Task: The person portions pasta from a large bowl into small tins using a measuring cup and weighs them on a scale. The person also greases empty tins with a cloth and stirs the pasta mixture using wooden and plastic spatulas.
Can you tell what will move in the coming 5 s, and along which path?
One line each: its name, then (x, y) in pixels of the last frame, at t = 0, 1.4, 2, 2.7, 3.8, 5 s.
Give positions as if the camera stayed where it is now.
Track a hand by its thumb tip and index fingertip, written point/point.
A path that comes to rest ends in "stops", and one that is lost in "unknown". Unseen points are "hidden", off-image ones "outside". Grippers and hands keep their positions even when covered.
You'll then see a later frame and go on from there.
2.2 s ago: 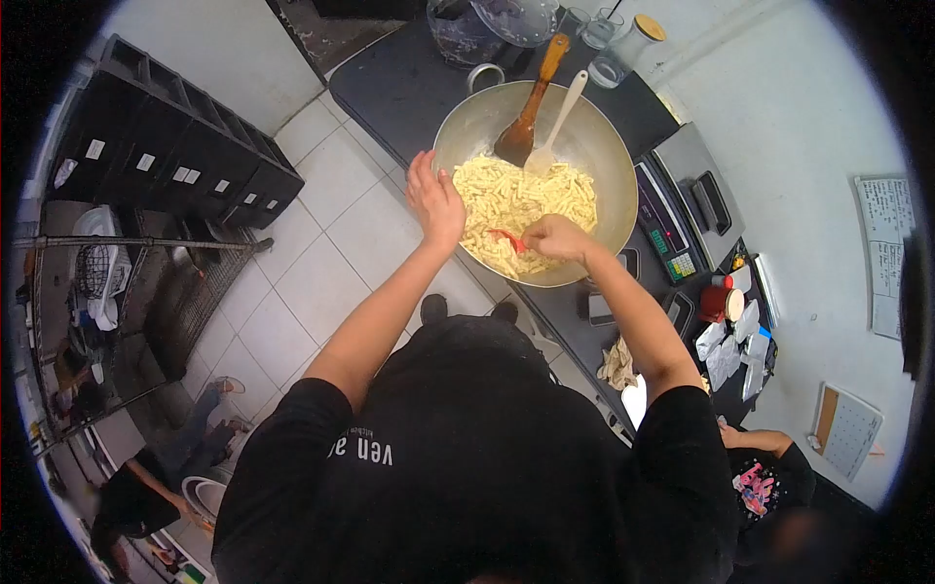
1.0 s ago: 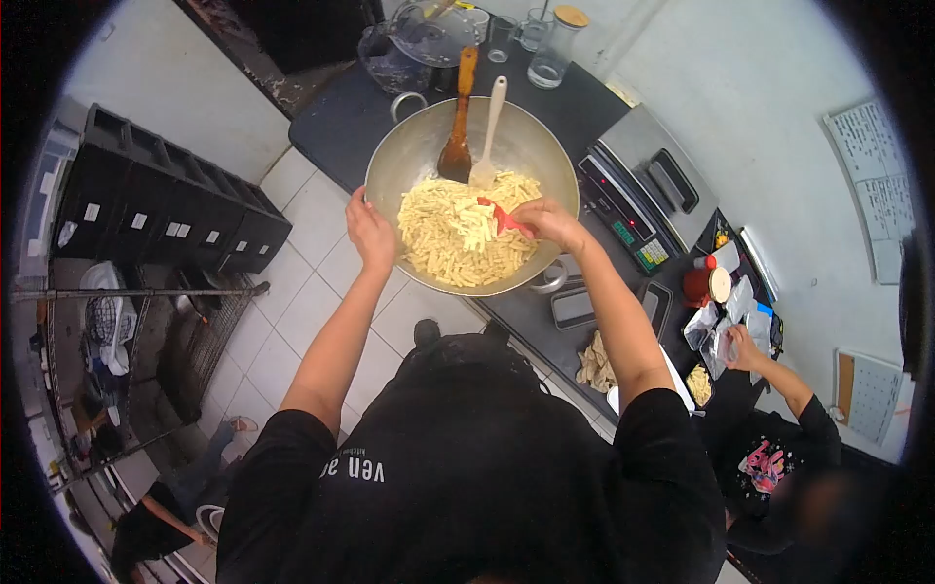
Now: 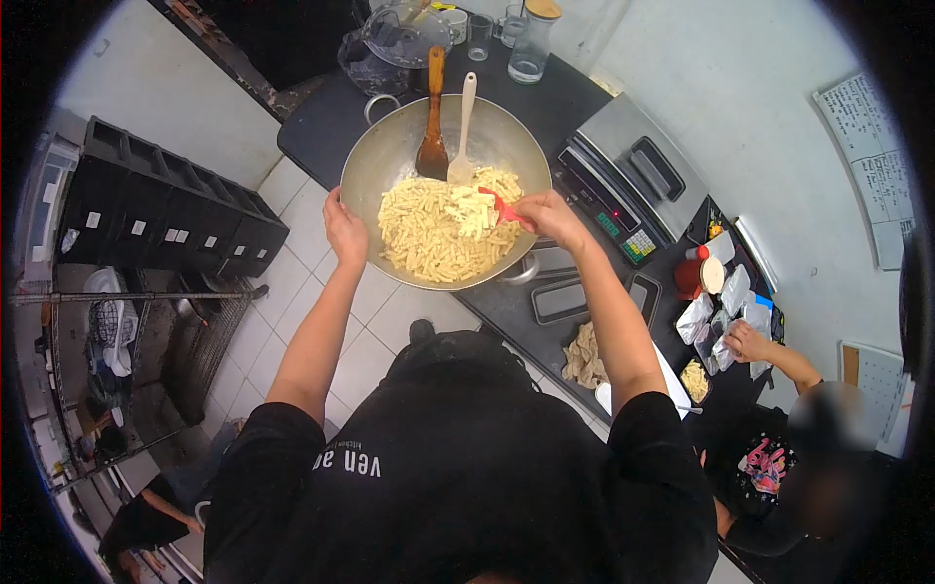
red measuring cup: (488, 206) (682, 163) (682, 167) (691, 166) (480, 225) (479, 225)
right hand: (516, 209)/(519, 225) (695, 179)/(700, 182) (693, 187)/(696, 186) (700, 187)/(694, 196) (666, 214)/(675, 214) (493, 235)/(508, 226)

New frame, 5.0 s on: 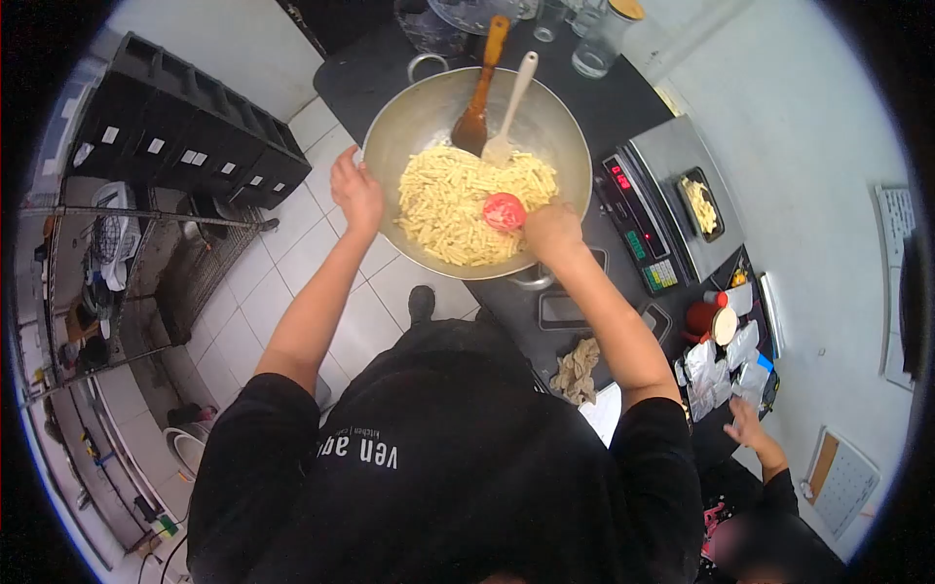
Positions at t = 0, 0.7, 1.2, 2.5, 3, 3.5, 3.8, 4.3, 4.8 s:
red measuring cup: (504, 213) (451, 201) (471, 190) (722, 193) (716, 190) (730, 212) (730, 219) (502, 169) (454, 196)
right hand: (516, 230)/(534, 224) (451, 219)/(462, 217) (492, 197)/(487, 206) (733, 219)/(734, 215) (731, 224)/(732, 216) (741, 250)/(741, 238) (739, 248)/(739, 246) (541, 183)/(534, 174) (463, 203)/(469, 200)

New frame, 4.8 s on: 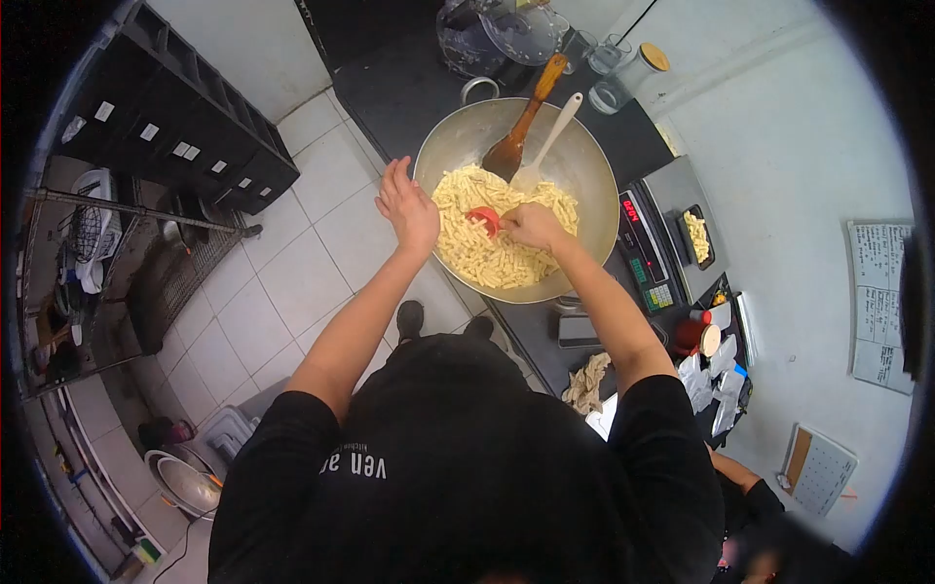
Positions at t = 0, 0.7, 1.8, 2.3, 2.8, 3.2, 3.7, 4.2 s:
red measuring cup: (484, 219) (531, 211) (726, 236) (725, 241) (730, 257) stops
right hand: (505, 229)/(508, 226) (560, 222)/(558, 231) (729, 255)/(729, 255) (731, 262)/(731, 260) (733, 281)/(734, 279) (731, 282)/(733, 278) (729, 280)/(730, 277) (731, 284)/(723, 285)

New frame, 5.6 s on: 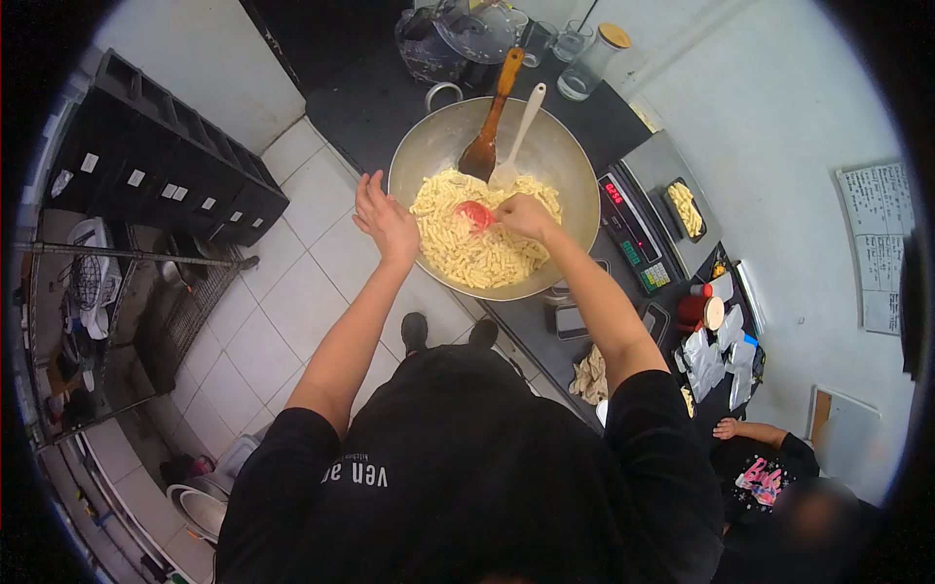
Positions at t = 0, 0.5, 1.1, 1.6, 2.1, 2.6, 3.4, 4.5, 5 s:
red measuring cup: (472, 218) (506, 212) (721, 215) (709, 199) (712, 204) (713, 210) (730, 192) (475, 208) (469, 194)
right hand: (493, 214)/(499, 217) (534, 217)/(541, 234) (728, 236)/(723, 239) (712, 213)/(713, 220) (720, 221)/(718, 224) (724, 229)/(723, 229) (741, 221)/(734, 221) (503, 211)/(506, 213) (483, 209)/(486, 210)

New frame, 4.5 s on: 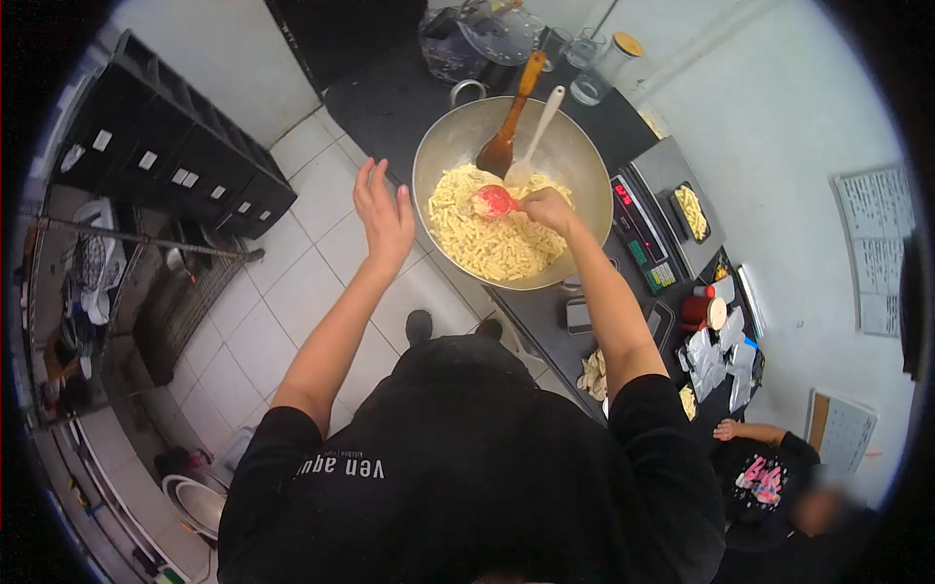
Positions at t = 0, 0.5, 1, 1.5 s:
red measuring cup: (494, 201) (488, 189) (490, 193) (474, 188)
left hand: (401, 188)/(379, 163) (418, 173)/(405, 157) stops
right hand: (521, 205)/(524, 208) (501, 203)/(504, 204) (516, 201)/(515, 201) (493, 195)/(494, 194)

